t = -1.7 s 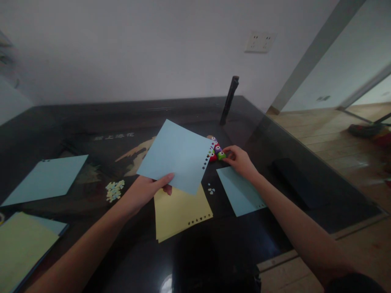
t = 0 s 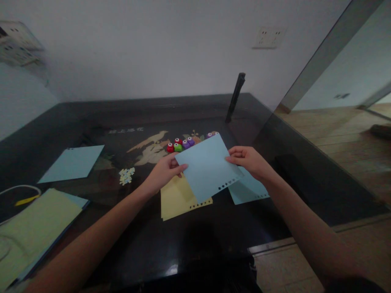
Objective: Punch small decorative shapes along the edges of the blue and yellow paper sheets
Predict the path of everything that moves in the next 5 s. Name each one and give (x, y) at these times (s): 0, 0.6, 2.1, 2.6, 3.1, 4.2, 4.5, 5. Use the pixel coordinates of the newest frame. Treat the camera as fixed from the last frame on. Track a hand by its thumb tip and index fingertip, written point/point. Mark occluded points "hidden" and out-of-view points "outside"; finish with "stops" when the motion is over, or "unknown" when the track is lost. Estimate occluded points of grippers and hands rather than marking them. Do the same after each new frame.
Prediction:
light blue paper sheet with punched edge: (208, 167) (253, 176) (242, 178) stops
left hand: (188, 166)/(187, 161) (228, 165)/(227, 158) (209, 150)/(208, 149) (160, 171)/(162, 169) (170, 184)/(166, 166) (170, 186)/(168, 168) stops
right hand: (224, 160)/(226, 157) (268, 170)/(269, 163) (269, 165)/(265, 171) (225, 161)/(227, 171) (194, 176)/(193, 159) (194, 179)/(193, 165) stops

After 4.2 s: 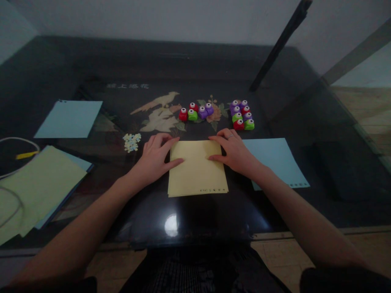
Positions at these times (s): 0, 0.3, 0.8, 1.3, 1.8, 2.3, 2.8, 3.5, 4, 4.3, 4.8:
yellow paper sheet with punched edge: (197, 166) (197, 166) (197, 166) (197, 166) (197, 167) (200, 154) (197, 147) (198, 142) (241, 128) (246, 129) (248, 131)
left hand: (181, 159)/(179, 139) (181, 157)/(180, 142) (181, 157)/(180, 140) (182, 157)/(181, 141) (180, 157)/(178, 146) (183, 152)/(183, 151) (181, 150)/(184, 154) (176, 142)/(178, 154) (185, 148)/(190, 151) (186, 126)/(191, 128) (192, 117)/(191, 109)
right hand: (208, 156)/(208, 139) (209, 156)/(209, 142) (208, 156)/(208, 141) (209, 156)/(207, 140) (213, 151)/(212, 145) (222, 139)/(224, 140) (215, 152)/(211, 152) (217, 148)/(212, 148) (256, 137)/(252, 141) (262, 138)/(256, 141) (266, 138)/(256, 141)

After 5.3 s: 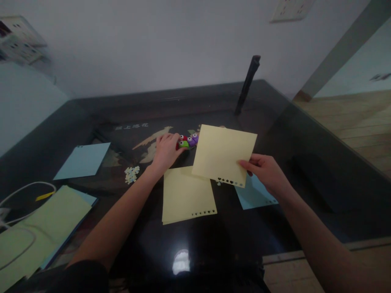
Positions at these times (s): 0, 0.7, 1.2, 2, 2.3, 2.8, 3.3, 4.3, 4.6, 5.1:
yellow paper sheet with punched edge: (224, 155) (232, 147) (240, 137) (237, 135) (237, 135) (235, 138) (232, 140) (229, 143) stops
green craft punch: (184, 144) (215, 163) (216, 178) (217, 174) stops
left hand: (185, 147)/(181, 142) (218, 164)/(220, 152) (221, 173)/(225, 167) (225, 181)/(222, 173) (224, 180)/(221, 175) (221, 177)/(216, 176) (222, 177)/(215, 177) (221, 176)/(218, 180) (220, 176)/(215, 180) (220, 175)/(214, 179)
right hand: (237, 162)/(234, 163) (243, 157)/(243, 159) (248, 154)/(248, 154) (245, 157)/(247, 160) (244, 157)/(248, 162) (244, 158)/(248, 164) (242, 160)/(245, 163) (240, 161)/(242, 162) stops

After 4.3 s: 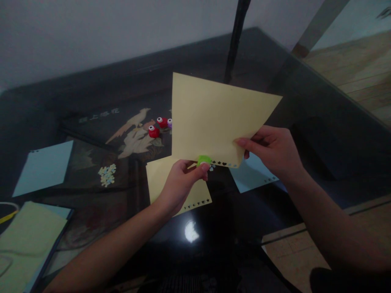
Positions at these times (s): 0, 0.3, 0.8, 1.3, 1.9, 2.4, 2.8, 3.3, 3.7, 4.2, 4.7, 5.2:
yellow paper sheet with punched edge: (218, 120) (218, 119) (218, 118) (218, 119) (218, 118) (218, 118) (218, 118) (218, 118) (225, 124) (229, 130) (226, 131) (229, 121)
green craft punch: (204, 162) (204, 161) (204, 161) (203, 161) (203, 160) (202, 160) (202, 160) (204, 161) (208, 164) (210, 165) (211, 163) (214, 165)
left hand: (211, 164)/(208, 168) (209, 163)/(205, 168) (209, 162)/(204, 168) (209, 162)/(201, 166) (210, 163)/(201, 167) (208, 162)/(200, 166) (208, 163)/(201, 166) (209, 165)/(205, 170) (215, 168)/(213, 168) (216, 168)/(212, 176) (216, 163)/(216, 168) (221, 170)/(219, 162)
right hand: (233, 141)/(235, 143) (234, 141)/(235, 144) (233, 142)/(233, 140) (233, 142)/(234, 141) (232, 142)/(233, 141) (232, 142)/(233, 142) (231, 142)/(233, 143) (235, 142)/(234, 141) (242, 147)/(247, 152) (244, 149)/(252, 158) (241, 145)/(244, 151) (243, 140)/(244, 139)

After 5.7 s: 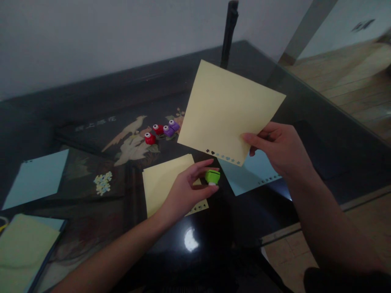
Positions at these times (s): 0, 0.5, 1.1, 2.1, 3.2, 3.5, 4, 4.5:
yellow paper sheet with punched edge: (229, 114) (230, 112) (240, 102) (295, 90) (301, 89) (303, 88) (301, 89) (279, 102)
green craft punch: (213, 177) (209, 177) (196, 160) (209, 114) (218, 109) stops
left hand: (219, 188)/(214, 162) (213, 188)/(214, 164) (199, 163)/(196, 152) (210, 114)/(207, 114) (217, 106)/(211, 105) (218, 107)/(215, 104) (217, 106)/(215, 104) (214, 92)/(217, 92)
right hand: (240, 137)/(241, 138) (240, 136)/(245, 138) (248, 130)/(252, 133) (298, 116)/(294, 119) (305, 114)/(298, 124) (305, 113)/(300, 123) (303, 114)/(299, 121) (289, 121)/(283, 125)

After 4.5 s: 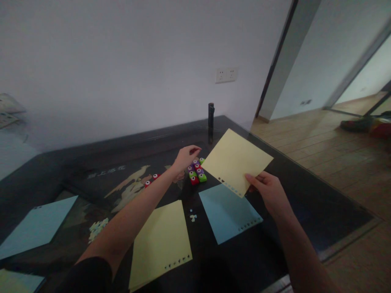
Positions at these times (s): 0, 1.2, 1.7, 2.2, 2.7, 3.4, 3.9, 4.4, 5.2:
yellow paper sheet with punched edge: (236, 162) (223, 201) (230, 207) (230, 209) (230, 208) (226, 204) stops
left hand: (200, 152)/(202, 151) (196, 184)/(195, 183) (204, 195)/(204, 190) (204, 196)/(205, 191) (203, 195)/(205, 190) (231, 243)/(234, 232) (227, 237)/(231, 228) (227, 239)/(231, 227) (140, 222)/(144, 211)
right hand: (243, 175)/(244, 177) (234, 193)/(233, 181) (241, 197)/(239, 183) (242, 201)/(239, 186) (240, 201)/(239, 186) (225, 182)/(222, 183) (219, 182)/(218, 185) (221, 181)/(219, 185) (182, 213)/(182, 200)

